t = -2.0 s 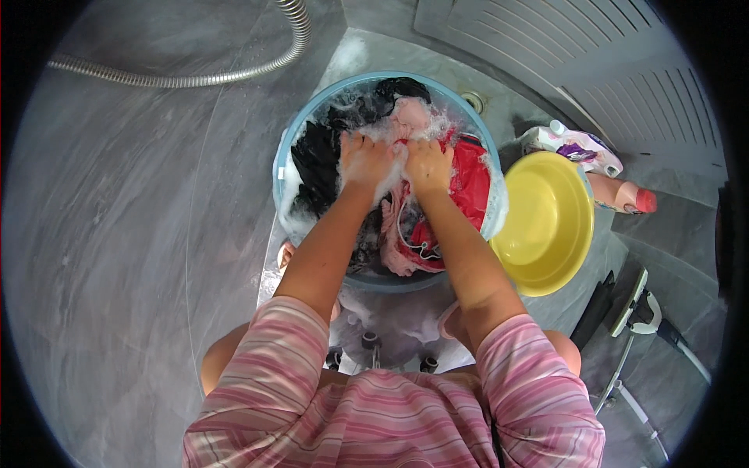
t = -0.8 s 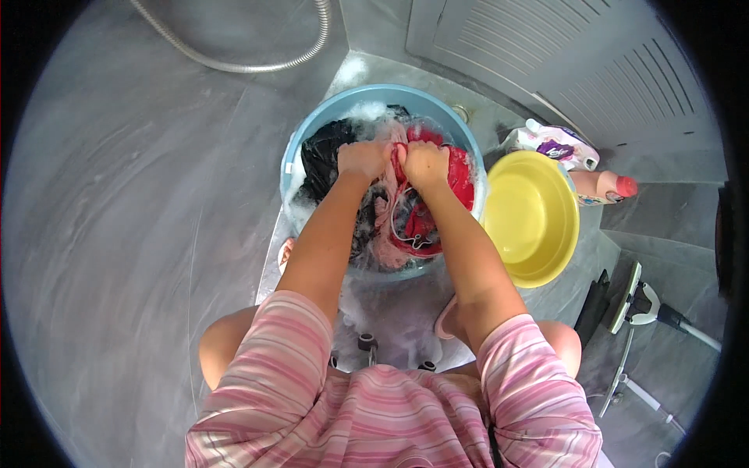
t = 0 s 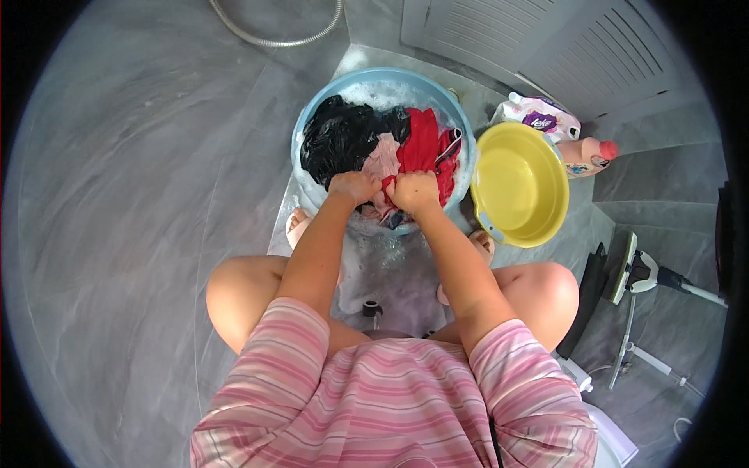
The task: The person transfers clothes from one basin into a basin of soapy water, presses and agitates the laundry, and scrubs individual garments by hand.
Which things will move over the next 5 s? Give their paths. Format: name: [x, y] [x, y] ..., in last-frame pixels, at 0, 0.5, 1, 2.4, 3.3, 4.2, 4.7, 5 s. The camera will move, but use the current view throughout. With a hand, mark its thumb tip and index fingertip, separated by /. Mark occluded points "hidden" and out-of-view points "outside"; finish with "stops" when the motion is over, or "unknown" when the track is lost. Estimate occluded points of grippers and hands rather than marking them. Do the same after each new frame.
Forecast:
red garment with navy trim: [424, 154] [424, 149] [423, 143] [422, 82] [424, 143] [414, 149] [428, 152] [399, 149]
light pink garment: [380, 170] [382, 166] [385, 162] [396, 232] stops
left hand: [376, 180]/[366, 185] [379, 172]/[365, 178] [375, 169]/[363, 174] [401, 113]/[410, 119] [396, 125]/[390, 92] [400, 86]/[420, 108] [412, 101]/[421, 110] [364, 71]/[377, 87]
right hand: [393, 185]/[404, 188] [393, 173]/[402, 177] [394, 174]/[402, 174] [497, 48]/[479, 45] [446, 108]/[447, 98] [428, 92]/[412, 116] [423, 87]/[419, 98] [373, 114]/[382, 102]

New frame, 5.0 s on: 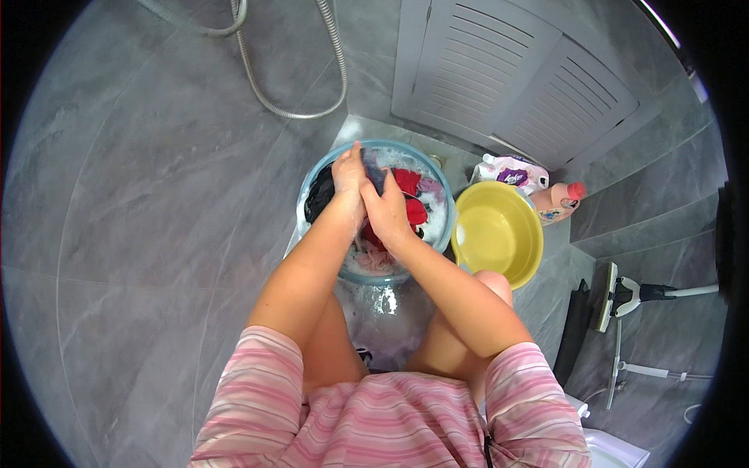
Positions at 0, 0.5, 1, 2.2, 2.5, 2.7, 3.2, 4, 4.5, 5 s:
red garment with navy trim: [389, 205] [390, 222] [417, 222] [422, 225] [379, 239] [401, 235] [391, 230] [399, 234] [389, 232] [391, 228]
left hand: [363, 143]/[372, 155] [387, 166]/[392, 173] [411, 165]/[422, 184] [404, 170]/[411, 183] [370, 159]/[387, 173] [393, 167]/[405, 180] [379, 161]/[393, 177] [387, 169]/[402, 186] [387, 164]/[401, 173] [399, 162]/[412, 176]
right hand: [369, 177]/[376, 168] [398, 171]/[399, 179] [416, 160]/[418, 171] [418, 166]/[412, 175] [379, 185]/[379, 188] [407, 173]/[405, 180] [388, 187]/[390, 193] [399, 176]/[400, 184] [386, 192]/[390, 196] [412, 176]/[415, 182]

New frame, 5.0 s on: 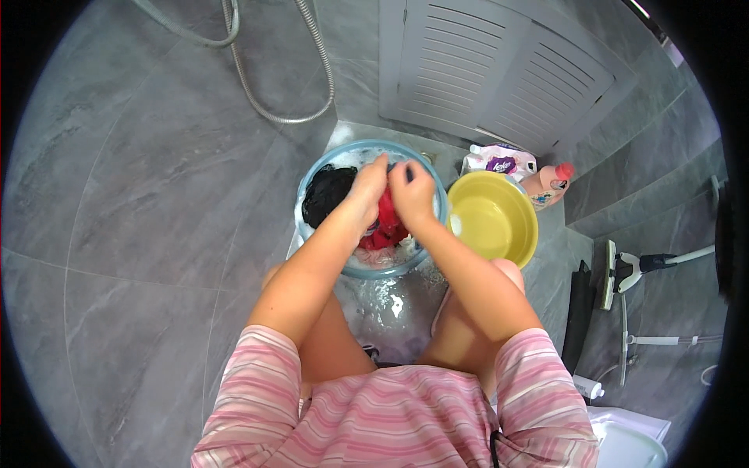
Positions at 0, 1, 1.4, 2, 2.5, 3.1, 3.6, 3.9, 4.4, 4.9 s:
red garment with navy trim: [386, 216] [400, 162] [396, 186] [357, 187] [385, 204] [385, 204] [375, 189] [382, 206] [379, 185] [381, 206]
left hand: [389, 155]/[402, 167] [361, 145]/[368, 142] [390, 155]/[396, 154] [336, 139]/[359, 154] [375, 154]/[392, 162] [367, 151]/[385, 158] [361, 151]/[380, 162] [370, 154]/[388, 165] [360, 152]/[379, 161] [370, 154]/[389, 162]
right hand: [402, 165]/[405, 172] [437, 125]/[431, 127] [419, 129]/[415, 138] [356, 176]/[362, 192] [386, 164]/[389, 176] [381, 167]/[383, 179] [369, 178]/[372, 192] [379, 174]/[384, 187] [363, 182]/[372, 195] [380, 173]/[386, 184]

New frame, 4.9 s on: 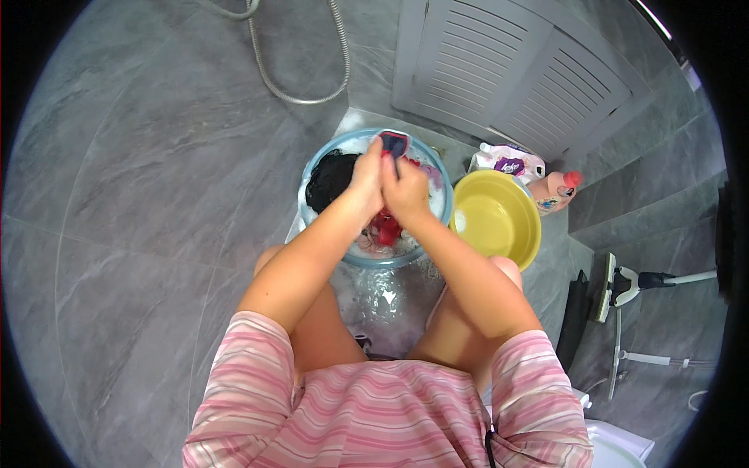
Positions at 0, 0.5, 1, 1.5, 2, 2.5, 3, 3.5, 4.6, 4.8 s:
red garment with navy trim: [389, 193] [401, 193] [400, 177] [395, 160] [381, 168] [396, 186] [426, 182] [422, 197] [396, 146] [383, 168]
left hand: [382, 139]/[400, 150] [403, 140]/[416, 154] [400, 152]/[400, 148] [379, 129]/[392, 137] [371, 130]/[384, 144] [396, 148]/[404, 164] [413, 161]/[417, 174] [414, 160]/[421, 173] [374, 123]/[377, 116] [382, 126]/[389, 141]
right hand: [391, 158]/[395, 171] [411, 139]/[411, 155] [402, 158]/[404, 142] [404, 134]/[403, 138] [379, 153]/[377, 163] [404, 143]/[401, 160] [420, 142]/[417, 162] [417, 139]/[416, 158] [442, 133]/[437, 135] [397, 145]/[396, 153]

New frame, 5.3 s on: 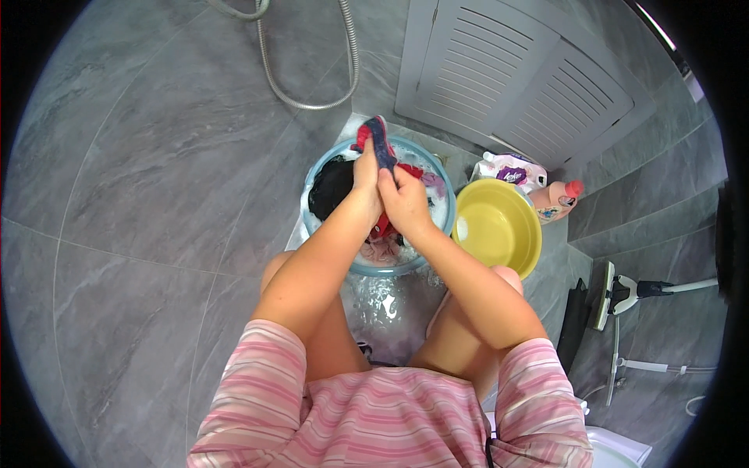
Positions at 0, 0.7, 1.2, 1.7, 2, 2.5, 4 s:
red garment with navy trim: [382, 175] [413, 198] [383, 197] [378, 180] [390, 203] [375, 186] [414, 197]
left hand: [371, 135]/[389, 150] [402, 149]/[419, 169] [383, 145]/[398, 159] [374, 146]/[388, 157] [385, 152]/[401, 164] [370, 143]/[383, 153] [399, 149]/[417, 158]
right hand: [385, 169]/[389, 183] [413, 161]/[415, 173] [388, 176]/[395, 190] [366, 183]/[381, 198] [388, 166]/[397, 182] [369, 178]/[384, 190] [418, 150]/[420, 168]

